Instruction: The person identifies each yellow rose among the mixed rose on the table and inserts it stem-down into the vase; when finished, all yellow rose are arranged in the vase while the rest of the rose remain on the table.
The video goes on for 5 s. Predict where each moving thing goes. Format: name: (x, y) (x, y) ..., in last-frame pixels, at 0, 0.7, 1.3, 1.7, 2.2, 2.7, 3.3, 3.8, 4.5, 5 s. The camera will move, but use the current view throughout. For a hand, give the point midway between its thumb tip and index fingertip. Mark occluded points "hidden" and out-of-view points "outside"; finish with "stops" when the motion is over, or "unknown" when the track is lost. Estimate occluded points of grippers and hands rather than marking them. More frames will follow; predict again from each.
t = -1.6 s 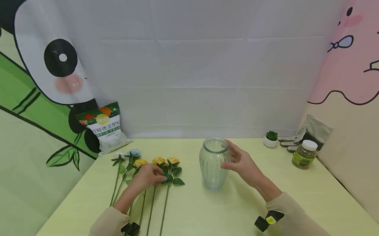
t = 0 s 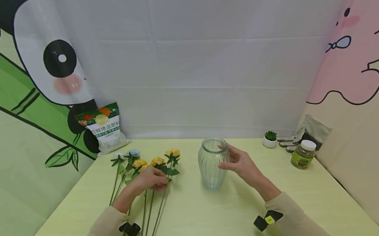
yellow rose with leafy stem: (168, 180) (170, 175) (172, 167) (170, 158) (169, 150) (169, 137) (171, 128) (169, 121) (182, 125) (193, 132)
left hand: (163, 180) (165, 170) (166, 165) (163, 152) (162, 146) (159, 137) (155, 124) (155, 117) (170, 122) (181, 128)

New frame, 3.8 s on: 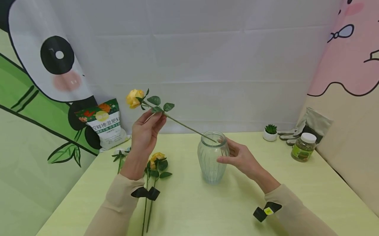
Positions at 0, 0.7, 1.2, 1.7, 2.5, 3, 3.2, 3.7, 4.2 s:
yellow rose with leafy stem: (168, 116) (181, 119) (192, 126) (197, 130) (203, 133) (205, 135) stops
left hand: (153, 112) (168, 116) (180, 123) (188, 127) (196, 131) (197, 132) (197, 132) (197, 132) (193, 131)

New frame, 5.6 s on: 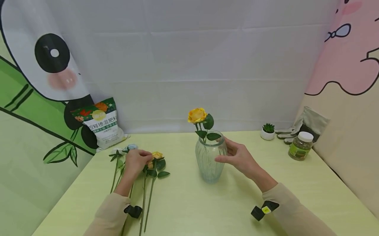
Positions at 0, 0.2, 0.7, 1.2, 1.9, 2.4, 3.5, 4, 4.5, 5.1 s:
yellow rose with leafy stem: (154, 178) (154, 178) (156, 179) (157, 179) (159, 174) (159, 168) (159, 161) (159, 154) (155, 133) (158, 116)
left hand: (148, 155) (150, 160) (153, 166) (153, 168) (156, 158) (156, 152) (146, 143) (142, 137) (129, 120) (131, 106)

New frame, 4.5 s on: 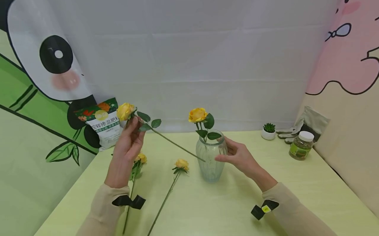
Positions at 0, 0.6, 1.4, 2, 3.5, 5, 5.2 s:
yellow rose with leafy stem: (156, 132) (159, 115) (174, 115) (184, 119) (200, 128) (206, 132) (206, 133)
left hand: (131, 119) (133, 105) (153, 103) (165, 105) (189, 113) (198, 124) (198, 123)

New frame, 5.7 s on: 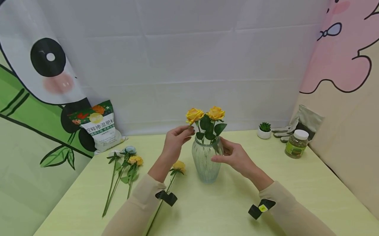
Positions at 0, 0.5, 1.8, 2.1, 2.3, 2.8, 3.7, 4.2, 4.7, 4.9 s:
yellow rose with bare stem: (169, 187) (169, 187) (169, 187) (169, 187) (166, 194) (166, 194) (167, 182) (164, 178) (170, 150) (166, 141)
left hand: (188, 128) (178, 141) (167, 175) (167, 176) (168, 177) (168, 174) (162, 155) (159, 147) (147, 129) (138, 125)

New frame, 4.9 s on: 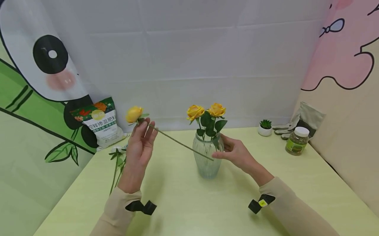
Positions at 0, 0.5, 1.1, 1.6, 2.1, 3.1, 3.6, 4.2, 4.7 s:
yellow rose with bare stem: (166, 135) (155, 117) (164, 116) (175, 118) (184, 121) (195, 124) (201, 128) stops
left hand: (140, 122) (128, 108) (140, 104) (156, 108) (167, 111) (187, 118) (194, 122) (196, 124) (195, 126)

